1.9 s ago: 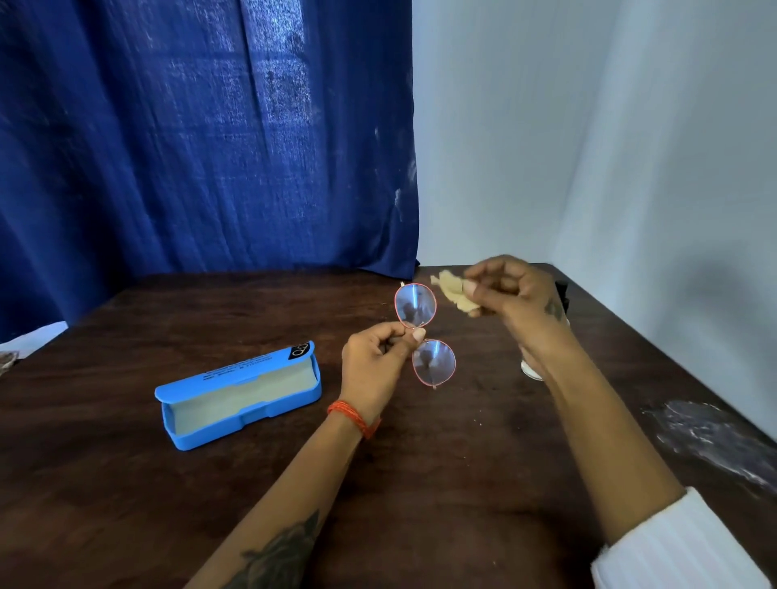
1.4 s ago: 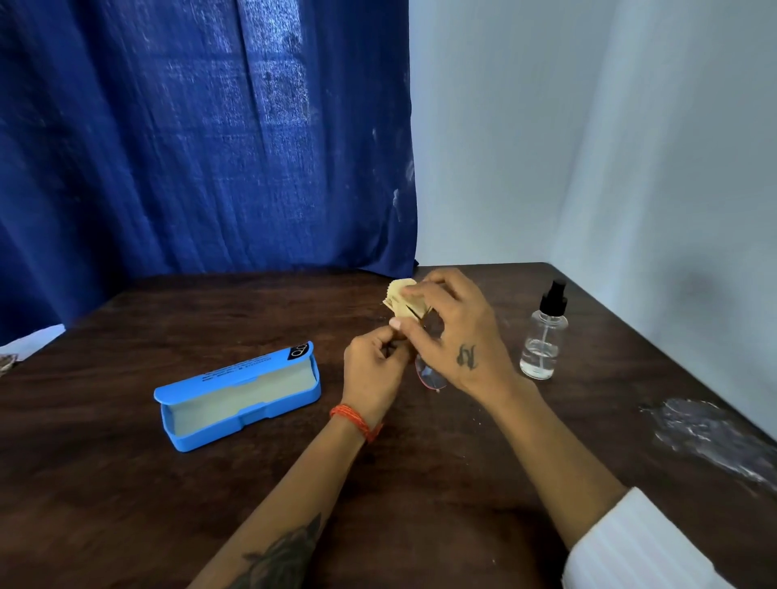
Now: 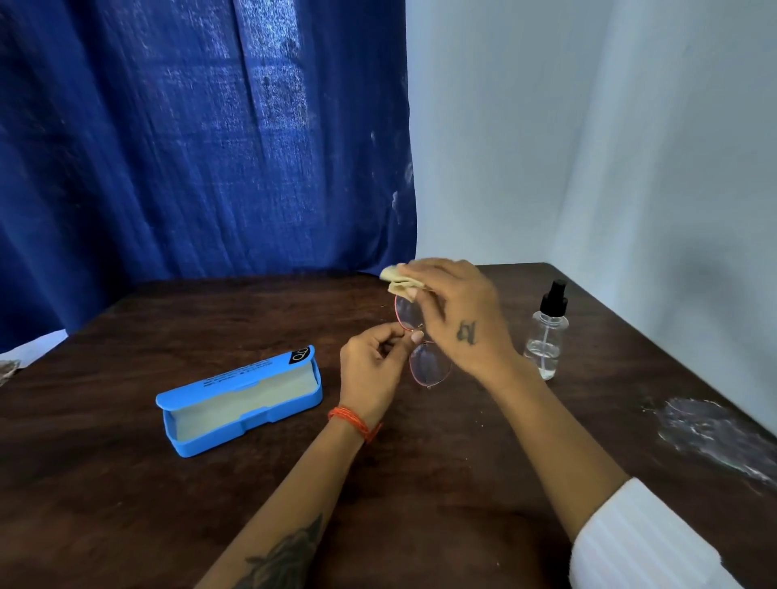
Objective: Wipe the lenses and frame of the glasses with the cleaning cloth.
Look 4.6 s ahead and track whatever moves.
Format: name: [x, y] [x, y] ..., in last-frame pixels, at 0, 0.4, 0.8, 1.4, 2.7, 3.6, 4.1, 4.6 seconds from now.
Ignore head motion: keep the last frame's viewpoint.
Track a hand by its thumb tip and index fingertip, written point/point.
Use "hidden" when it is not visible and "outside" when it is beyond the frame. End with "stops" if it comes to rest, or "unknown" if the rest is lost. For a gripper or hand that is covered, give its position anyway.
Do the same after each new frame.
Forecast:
pink round-framed glasses: [420, 338] [422, 337] [409, 325] [397, 318] [402, 323] [390, 317] [394, 324] [397, 333]
yellow cleaning cloth: [402, 283] [431, 295] [426, 329] [455, 339] [387, 285] [476, 299] [426, 379] [465, 371]
left hand: [418, 333]/[425, 331] [417, 333]/[420, 327] [407, 327]/[411, 322] [392, 318]/[397, 312] [397, 324]/[406, 322] [384, 316]/[397, 316] [384, 324]/[396, 318] [392, 333]/[396, 333]
right hand: [419, 287]/[404, 265] [433, 294]/[428, 296] [445, 332]/[433, 316] [452, 337]/[446, 340] [400, 292]/[384, 273] [476, 303]/[465, 287] [440, 379]/[430, 371] [486, 385]/[481, 371]

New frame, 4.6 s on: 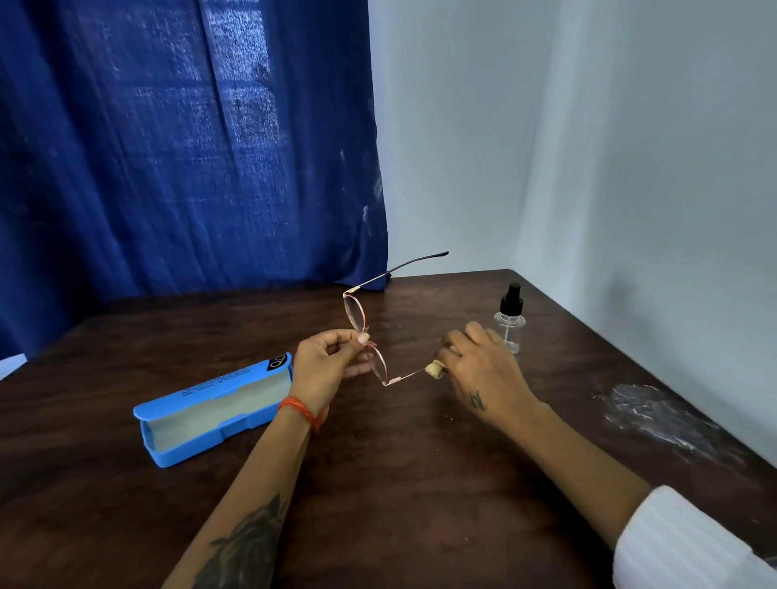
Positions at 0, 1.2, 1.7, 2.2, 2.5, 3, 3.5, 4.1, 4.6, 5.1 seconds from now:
pink round-framed glasses: [370, 336] [365, 341] [365, 344] [356, 333] [353, 332] [361, 335] [386, 348] [408, 363] [410, 358] [412, 384]
yellow cleaning cloth: [435, 369] [380, 290] [442, 284] [424, 369] [412, 435] [413, 426] stops
left hand: [365, 337]/[369, 336] [365, 340]/[367, 338] [360, 346]/[363, 343] [355, 333]/[356, 336] [353, 333]/[357, 332] [360, 337]/[366, 332] [329, 316]/[355, 316] [373, 354]/[381, 348] [377, 368]/[382, 361] [369, 399]/[376, 398]
right hand: [454, 381]/[449, 368] [397, 285]/[389, 277] [456, 280]/[453, 270] [436, 363]/[416, 354] [441, 423]/[403, 430] [401, 346]/[402, 330] [429, 331]/[437, 305] [442, 352]/[431, 343] [442, 362]/[434, 351] [454, 403]/[447, 399]

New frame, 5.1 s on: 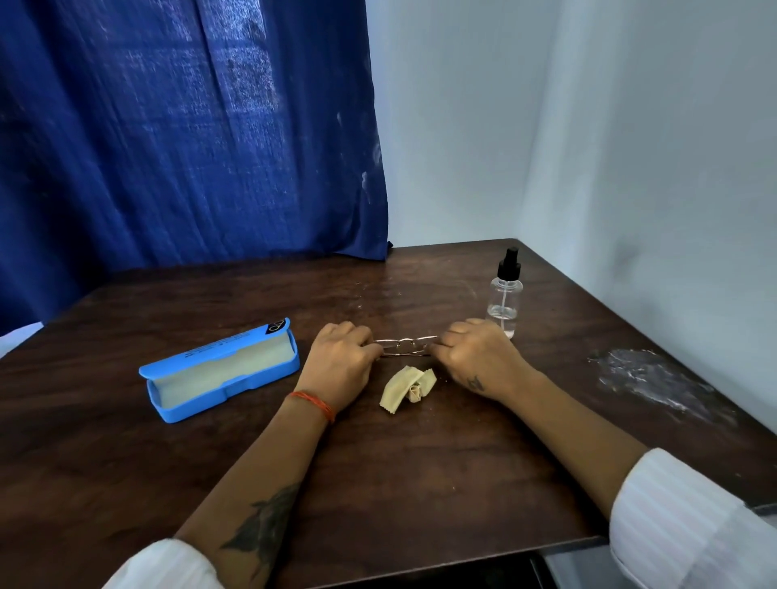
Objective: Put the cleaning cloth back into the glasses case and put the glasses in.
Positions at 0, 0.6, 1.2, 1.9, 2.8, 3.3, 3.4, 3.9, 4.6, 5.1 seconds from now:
pink round-framed glasses: [406, 346] [408, 353] [393, 357] stops
yellow cleaning cloth: [408, 387] [411, 384] [390, 390] [372, 410] [391, 431] [353, 442] [353, 442] [353, 442] [353, 442] [383, 440]
blue glasses case: [222, 370] [222, 370] [222, 370] [222, 370] [222, 370] [222, 370] [223, 370] [229, 365] [234, 358] [230, 357]
left hand: [365, 362]/[372, 361] [410, 389]/[400, 362] [356, 368]/[358, 371] [354, 352]/[380, 364] [325, 445]/[351, 447] [213, 379]/[162, 308] [215, 396]/[154, 305] [216, 409]/[146, 313] [219, 407]/[154, 314] [217, 407]/[152, 316]
right hand: [449, 366]/[441, 362] [444, 353]/[434, 348] [427, 369]/[419, 366] [364, 374]/[361, 369] [457, 411]/[433, 418] [280, 352]/[261, 331] [247, 350]/[230, 314] [240, 338]/[233, 324] [295, 339]/[284, 318] [380, 439]/[372, 426]

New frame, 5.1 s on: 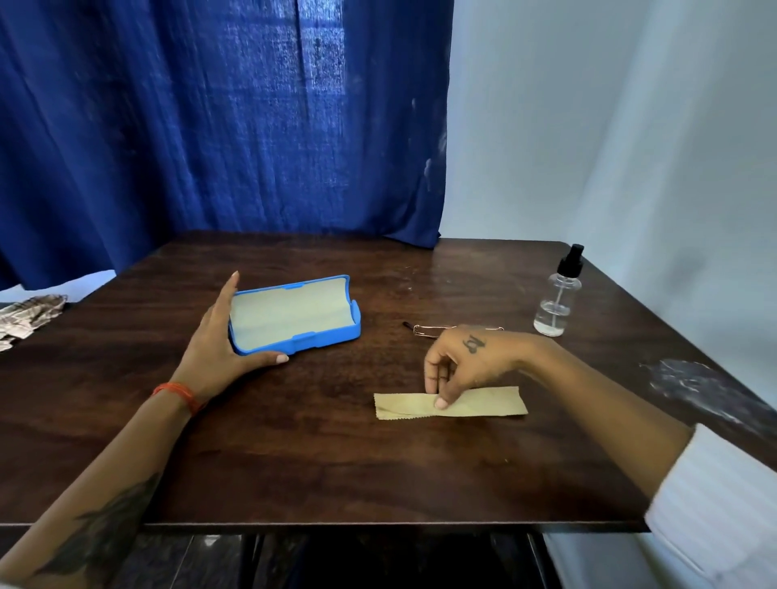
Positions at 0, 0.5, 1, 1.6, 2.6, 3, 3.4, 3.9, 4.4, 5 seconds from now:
pink round-framed glasses: [447, 329] [447, 329] [447, 329] [447, 329] [447, 329] [447, 329] [447, 329] [449, 331] [455, 326] [337, 290]
yellow cleaning cloth: [450, 404] [386, 333] [292, 324] [303, 326] [316, 324] [281, 335] [302, 330] stops
right hand: [435, 408]/[428, 397] [378, 332]/[367, 330] [288, 316]/[276, 315] [345, 316]/[338, 307] [267, 328]/[260, 334] [290, 339]/[294, 325] [333, 324]/[336, 301] [460, 310]/[462, 351] [457, 321]/[456, 328] [344, 289]/[340, 291]

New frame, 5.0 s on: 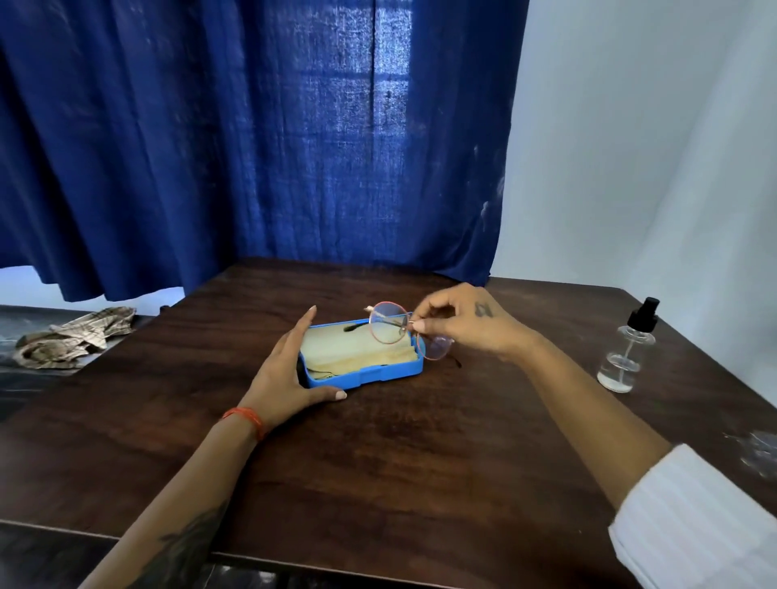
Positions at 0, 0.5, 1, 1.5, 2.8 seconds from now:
pink round-framed glasses: [410, 330] [360, 348] [364, 357] [370, 358] hidden
blue glasses case: [361, 353] [363, 354] [362, 354] [368, 358] [443, 353]
left hand: [347, 395]/[314, 304] [350, 395]/[317, 302] [349, 395]/[318, 303] [346, 393]/[334, 327] [421, 363]/[427, 327]
right hand: [412, 328]/[408, 329] [363, 327]/[354, 330] [369, 344]/[356, 341] [389, 313]/[381, 300] [471, 370]/[449, 335]

